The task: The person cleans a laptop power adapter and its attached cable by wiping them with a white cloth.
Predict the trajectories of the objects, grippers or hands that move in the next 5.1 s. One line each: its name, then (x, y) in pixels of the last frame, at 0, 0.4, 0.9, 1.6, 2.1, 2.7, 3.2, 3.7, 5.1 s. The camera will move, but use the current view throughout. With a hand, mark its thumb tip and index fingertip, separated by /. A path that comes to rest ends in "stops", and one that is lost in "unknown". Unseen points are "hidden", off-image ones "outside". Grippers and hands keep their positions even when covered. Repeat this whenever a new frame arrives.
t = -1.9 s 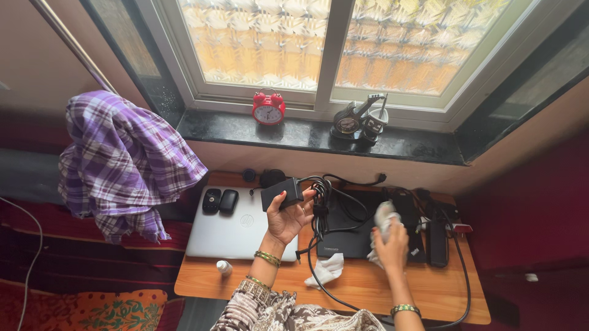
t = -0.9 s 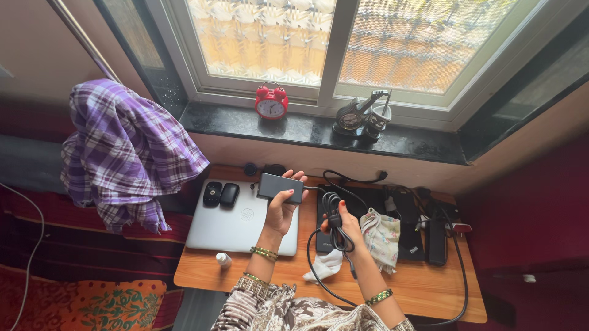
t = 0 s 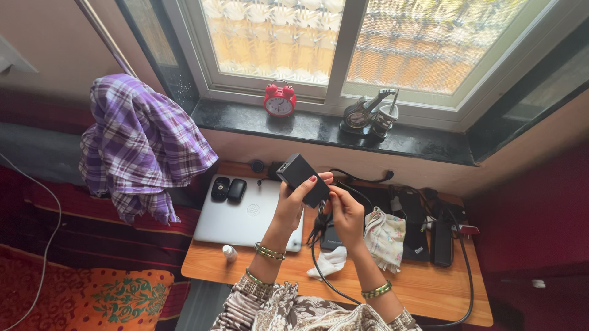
black laptop power adapter with bundled cable: (303, 180) (303, 186) (312, 212) (298, 222) (283, 215) (262, 194) (259, 182) (261, 175) (264, 180)
left hand: (312, 180)/(318, 172) (299, 170)/(310, 177) (312, 197)/(317, 204) (300, 210)/(296, 212) (283, 202)/(286, 203) (261, 184)/(258, 179) (259, 182)/(258, 175) (258, 184)/(253, 174) (270, 196)/(264, 178)
right hand: (333, 196)/(330, 186) (337, 223)/(320, 232) (327, 212)/(319, 205) (305, 214)/(308, 208) (308, 198)/(307, 185) (261, 205)/(276, 188) (258, 188)/(265, 178) (261, 185)/(265, 179) (326, 256)/(321, 249)

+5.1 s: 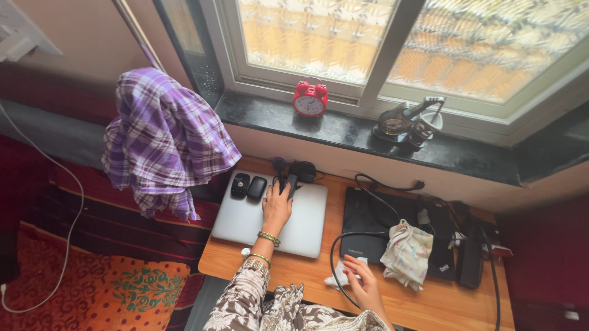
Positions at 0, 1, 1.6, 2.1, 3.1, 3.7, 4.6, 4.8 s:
black laptop power adapter with bundled cable: (288, 186) (292, 195) (293, 195) (290, 195) stops
thick black power cord: (335, 276) (335, 276) (335, 276) (335, 276) (371, 308) (372, 269) (396, 263) (406, 243)
off-white patterned cloth: (407, 254) (407, 254) (407, 254) (407, 254) (418, 251) (424, 263) stops
left hand: (292, 201)/(288, 182) (292, 208)/(279, 196) (297, 210)/(282, 193) (294, 208)/(278, 197) (349, 223)/(349, 221) (369, 209)/(377, 218) (379, 208)/(392, 221) (402, 256)/(399, 260)
right hand: (349, 272)/(344, 263) (364, 286)/(359, 275) (362, 285)/(357, 276) (369, 282)/(364, 272) (409, 265)/(429, 251) (363, 289)/(366, 276) (378, 268)/(381, 257) (386, 234)/(369, 229)

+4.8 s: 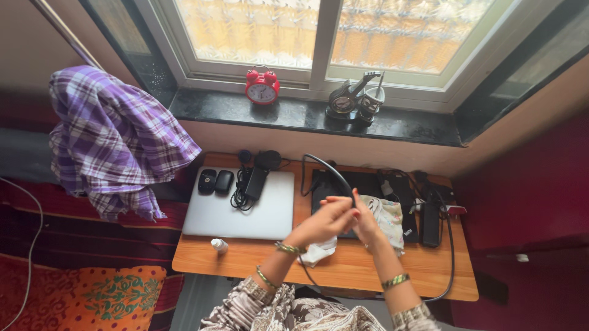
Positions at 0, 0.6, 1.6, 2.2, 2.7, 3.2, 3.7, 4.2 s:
thick black power cord: (350, 193) (365, 217) (355, 180) (374, 191) (363, 213) (355, 226) (325, 246) (319, 230)
off-white patterned cloth: (385, 221) (385, 221) (385, 221) (385, 221) (378, 214) (436, 218) (337, 200) (383, 182)
left hand: (356, 212)/(355, 217) (300, 192)/(324, 194) (311, 182)/(310, 177) (319, 194)/(320, 190) (311, 195)/(310, 180) (316, 196)/(317, 179) (323, 200)/(326, 197) (325, 200)/(326, 193)
right hand: (345, 199)/(331, 199) (356, 176)/(345, 179) (393, 172)/(390, 159) (314, 186)/(316, 177) (368, 234)/(386, 220) (425, 221)/(447, 217) (343, 204)/(341, 185) (379, 178)/(381, 173)

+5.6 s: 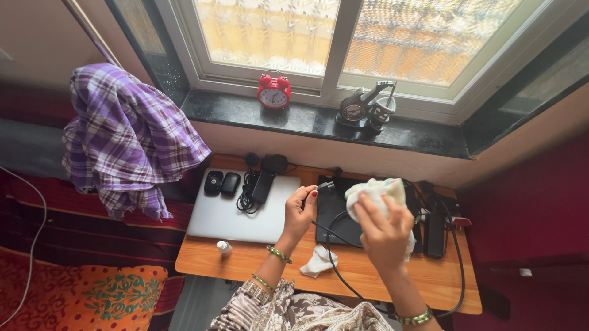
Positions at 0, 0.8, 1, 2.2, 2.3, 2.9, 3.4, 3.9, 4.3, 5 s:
thick black power cord: (333, 234) (330, 228) (331, 229) (335, 264) (336, 263) (326, 181) (315, 169) (340, 185) (326, 217) (344, 171)
off-white patterned cloth: (377, 204) (351, 201) (364, 196) (335, 204) (333, 202) (368, 205) (433, 199) (430, 187) (370, 179) (417, 218)
left hand: (316, 192)/(318, 190) (309, 192)/(316, 188) (310, 194)/(318, 190) (327, 181)/(336, 178) (322, 176)/(332, 175) (267, 133)/(271, 135) (175, 126)/(181, 128) (233, 144)/(234, 134) (354, 199)/(349, 168) (321, 164)/(320, 167)
right hand: (365, 222)/(355, 205) (353, 222)/(342, 209) (369, 218)/(360, 198) (327, 201)/(331, 190) (329, 203)/(336, 193) (364, 214)/(376, 205) (428, 207)/(444, 199) (425, 185)/(440, 185) (367, 183)/(380, 173) (412, 220)/(426, 218)

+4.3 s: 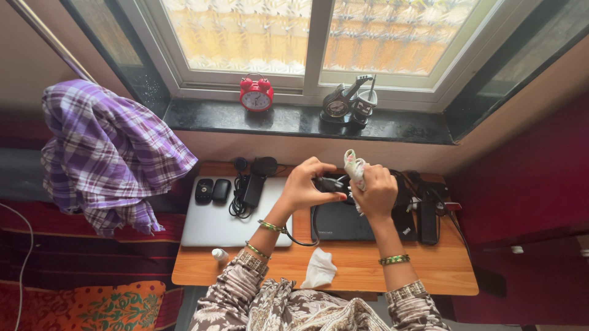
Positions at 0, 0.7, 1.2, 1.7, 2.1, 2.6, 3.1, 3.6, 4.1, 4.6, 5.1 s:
thick black power cord: (315, 216) (330, 170) (320, 184) (341, 219) (329, 179) (300, 208) (276, 195) (253, 185) (286, 161) (288, 159) (255, 161)
off-white patterned cloth: (355, 175) (406, 209) (428, 256) (510, 300) (515, 212) (323, 160) (333, 153) (388, 162) (363, 166) (309, 195) (336, 204)
left hand: (340, 196)/(333, 166) (306, 164)/(305, 167) (290, 171)/(291, 179) (318, 213)/(316, 218) (297, 185)/(295, 193) (287, 167)/(292, 177) (254, 173)/(256, 180) (214, 166)/(218, 174) (279, 174)/(277, 169) (301, 168)/(298, 168) (228, 142)/(239, 151)
right hand: (353, 180)/(364, 168) (401, 212)/(414, 209) (425, 255)/(439, 254) (511, 301)/(523, 306) (502, 203)/(533, 205) (326, 160)/(327, 151) (337, 167)/(342, 151) (384, 171)/(396, 159) (357, 158)/(364, 142) (300, 197)/(303, 178) (334, 213)/(340, 200)

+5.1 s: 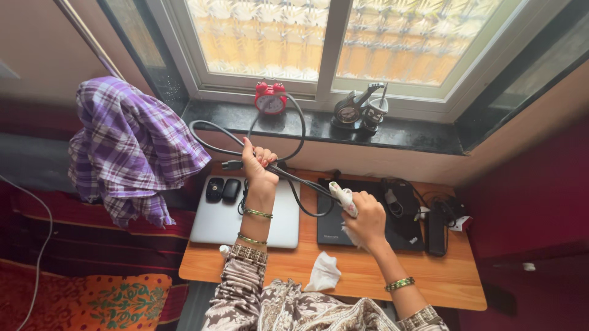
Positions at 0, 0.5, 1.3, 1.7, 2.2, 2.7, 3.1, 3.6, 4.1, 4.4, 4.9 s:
thick black power cord: (267, 158) (291, 156) (289, 162) (303, 157) (302, 176) (294, 179) (305, 172) (309, 171) (278, 162) (294, 163) (293, 161)
off-white patterned cloth: (345, 204) (357, 223) (359, 231) (331, 206) (347, 224) (372, 207) (347, 218) (354, 212) (372, 200) (345, 213) (346, 216)
left hand: (241, 138)/(252, 148) (281, 146)/(284, 152) (285, 147)/(289, 148) (298, 155)/(304, 157) (319, 168)/(321, 169) (306, 170)/(305, 171) (317, 172)/(317, 169) (334, 183)/(336, 173) (303, 166)/(306, 162) (317, 173)/(321, 169) (314, 171)/(319, 167)
right hand: (342, 213)/(349, 200) (352, 212)/(350, 204) (360, 211)/(357, 207) (318, 222)/(340, 191) (345, 211)/(337, 197) (373, 205)/(384, 191) (337, 214)/(342, 194) (353, 194)/(343, 192) (379, 193)/(377, 184) (350, 224)/(343, 208) (352, 226)/(342, 210)

